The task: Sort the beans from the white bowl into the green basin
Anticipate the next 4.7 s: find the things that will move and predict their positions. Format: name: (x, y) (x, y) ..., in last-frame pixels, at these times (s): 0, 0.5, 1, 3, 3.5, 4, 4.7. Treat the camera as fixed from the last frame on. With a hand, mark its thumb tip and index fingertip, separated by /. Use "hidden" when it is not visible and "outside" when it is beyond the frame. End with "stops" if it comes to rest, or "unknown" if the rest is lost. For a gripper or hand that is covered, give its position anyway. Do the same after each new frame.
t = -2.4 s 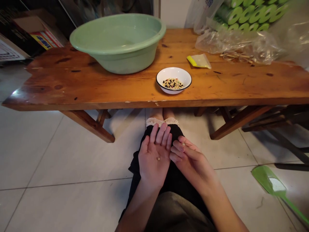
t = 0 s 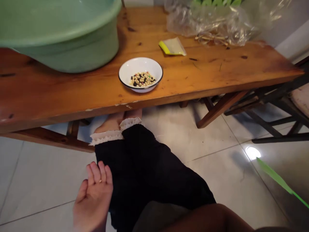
left hand: (92, 183)/(88, 165) (89, 180)/(82, 167) (88, 180)/(79, 164) unknown

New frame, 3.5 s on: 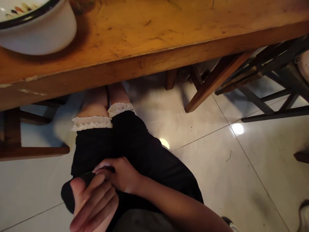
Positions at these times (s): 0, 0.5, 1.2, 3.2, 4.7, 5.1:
left hand: (76, 176)/(66, 219) (46, 172)/(66, 202) unknown
right hand: (97, 173)/(90, 178) (118, 167)/(119, 156) unknown

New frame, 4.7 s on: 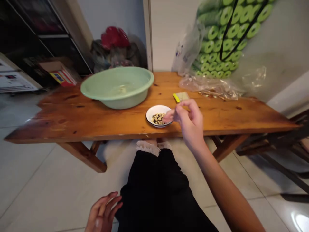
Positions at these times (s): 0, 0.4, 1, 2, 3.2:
left hand: (101, 207)/(107, 198) (77, 194)/(90, 187) (154, 160)/(156, 149) (121, 103)/(116, 98) (126, 100)/(124, 98)
right hand: (177, 107)/(178, 110) (162, 104)/(162, 106) (183, 108)/(185, 109) stops

